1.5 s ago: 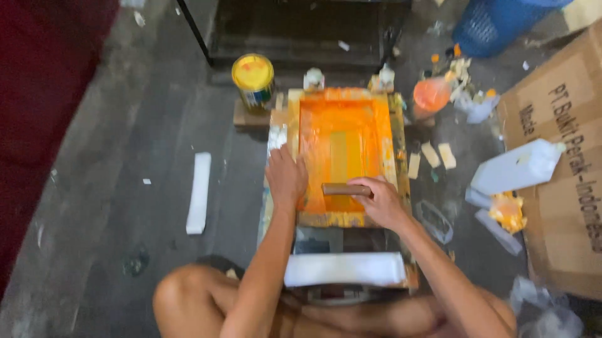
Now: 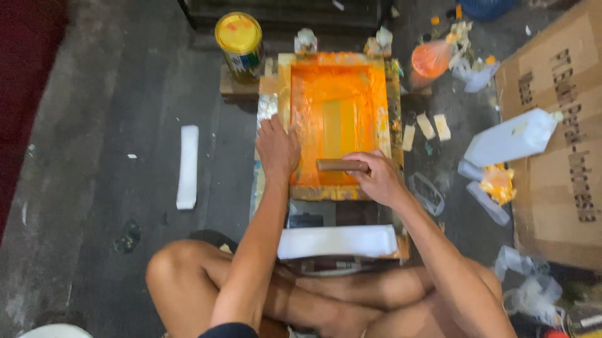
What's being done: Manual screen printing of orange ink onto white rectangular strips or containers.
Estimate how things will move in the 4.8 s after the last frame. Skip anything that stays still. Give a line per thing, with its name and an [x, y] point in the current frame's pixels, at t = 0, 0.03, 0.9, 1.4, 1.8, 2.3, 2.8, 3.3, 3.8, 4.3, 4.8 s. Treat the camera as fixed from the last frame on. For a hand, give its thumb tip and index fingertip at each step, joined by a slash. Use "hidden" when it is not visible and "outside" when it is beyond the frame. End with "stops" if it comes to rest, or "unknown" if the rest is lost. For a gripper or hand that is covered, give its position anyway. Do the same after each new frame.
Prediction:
brown wooden squeegee: [341, 165] [342, 162] [342, 180] [342, 139] [338, 168] [365, 165] [385, 165] [390, 153] stops
wooden printing screen with orange ink: [334, 126] [334, 126] [334, 126] [334, 126] [334, 126] [334, 126] [334, 126] [348, 196] [365, 153] [362, 150] [358, 132]
translucent white strip: hidden hidden hidden hidden hidden hidden hidden hidden [340, 180] [341, 190] [328, 183]
left hand: [294, 128]/[277, 119] [294, 133]/[278, 124] [292, 128]/[277, 117] [303, 156]/[287, 146] [296, 151]/[281, 141] [293, 139]/[277, 127] [292, 154]/[279, 144] [303, 227]/[282, 195] [306, 147]/[259, 108] [307, 152]/[256, 112] [303, 145]/[251, 110]
right hand: [353, 170]/[346, 162] [353, 168]/[347, 158] [353, 186]/[345, 176] [351, 152]/[347, 140] [349, 178]/[343, 167] [366, 182]/[375, 185] [383, 183]/[393, 189] [398, 228]/[408, 222] [342, 236]/[344, 227] [337, 233]/[344, 215] [340, 226]/[344, 214]

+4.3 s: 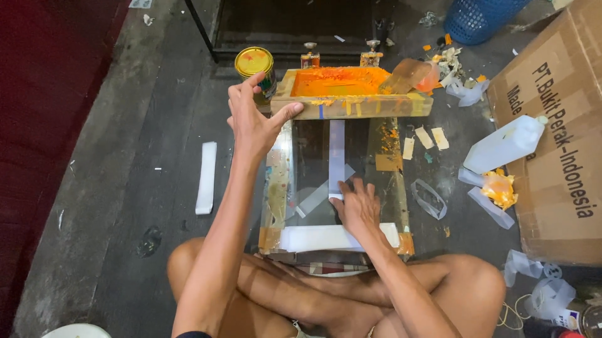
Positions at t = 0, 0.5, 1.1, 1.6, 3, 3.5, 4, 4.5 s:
wooden printing screen with orange ink: [345, 89] [345, 86] [338, 112] [328, 109] [333, 110] stops
translucent white strip: [337, 160] [325, 155] [363, 197] [326, 128] [193, 148] [193, 150] [191, 150] [199, 159]
left hand: [304, 104]/[263, 72] [301, 100]/[259, 74] [300, 163]/[279, 152] [269, 151]/[267, 152] [168, 149]/[173, 146] [173, 155]/[176, 147] [167, 153]/[168, 148] [167, 141]/[170, 137]
right hand: [334, 200]/[341, 186] [337, 195]/[340, 186] [391, 187]/[385, 182] [314, 123]/[310, 113] [188, 154]/[193, 150] [184, 152]/[189, 144] [183, 151]/[188, 143] [195, 142]/[198, 130]

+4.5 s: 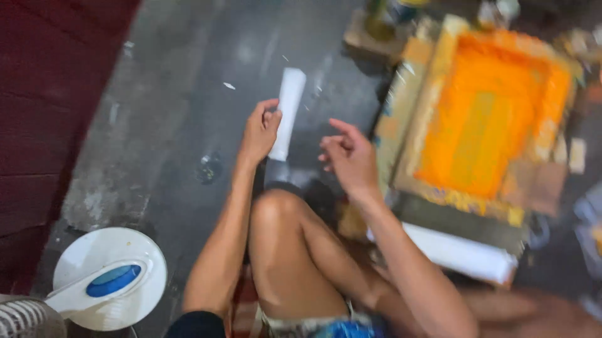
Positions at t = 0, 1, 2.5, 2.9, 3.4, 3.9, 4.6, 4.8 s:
wooden printing screen with orange ink: [487, 120] [487, 120] [552, 105] [576, 99] [594, 105] outside outside outside
translucent white strip: hidden [478, 268] [496, 211] [504, 185] [508, 180] [509, 182] [507, 182] [512, 187]
left hand: [277, 115]/[277, 105] [470, 259]/[467, 256] [568, 164]/[519, 119] [601, 155]/[525, 109] [601, 151]/[525, 104] [597, 154]/[522, 106] [592, 150]/[519, 104] [590, 151]/[516, 106]
right hand: [328, 143]/[331, 122] [482, 271]/[494, 254] [515, 249]/[511, 232] [475, 240]/[475, 219] [469, 234]/[475, 212] [469, 234]/[476, 213] [470, 237]/[476, 217] [475, 240]/[482, 219]

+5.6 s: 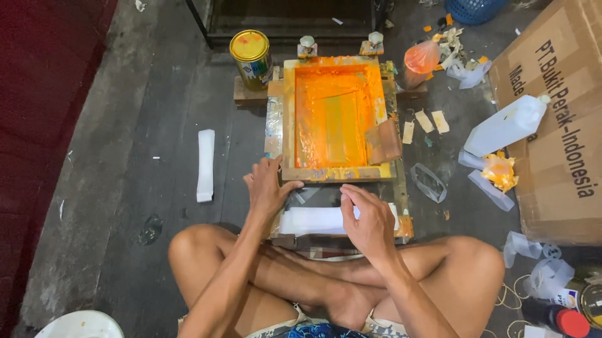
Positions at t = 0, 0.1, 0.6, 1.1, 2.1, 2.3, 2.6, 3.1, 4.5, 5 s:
brown wooden squeegee: [383, 142] [383, 142] [378, 162] [334, 112] [332, 136] [333, 127] [332, 145] [333, 141] [331, 119] [331, 153]
left hand: [304, 185]/[281, 157] [305, 187]/[284, 158] [299, 146]/[281, 143] [290, 128]/[283, 130] [293, 131]/[285, 135] [295, 138]/[286, 138] [294, 125]/[282, 126] [291, 120]/[280, 120] [291, 129]/[281, 130] [289, 110]/[277, 109]
right hand: [345, 196]/[339, 190] [345, 196]/[340, 189] [373, 174]/[390, 179] [337, 120]/[333, 110] [347, 146]/[338, 130] [342, 137]/[330, 124] [341, 153]/[333, 145] [343, 149]/[333, 140] [342, 129]/[332, 118] [343, 160]/[332, 151]

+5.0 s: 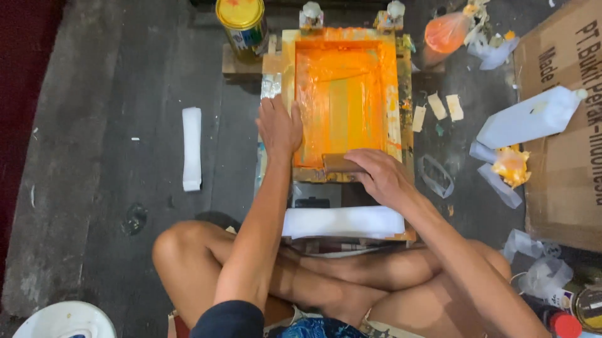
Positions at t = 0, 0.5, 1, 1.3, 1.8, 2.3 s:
brown wooden squeegee: [345, 163] [345, 125] [345, 151] [343, 163] [344, 125] [342, 164]
left hand: [297, 103]/[281, 100] [298, 126]/[284, 125] [296, 107]/[281, 105] [293, 99]/[280, 95] [297, 135]/[286, 133] [292, 102]/[278, 94]
right hand: [357, 169]/[346, 158] [357, 137]/[348, 121] [354, 157]/[346, 147] [354, 167]/[343, 157] [355, 135]/[345, 121] [358, 179]/[344, 158]

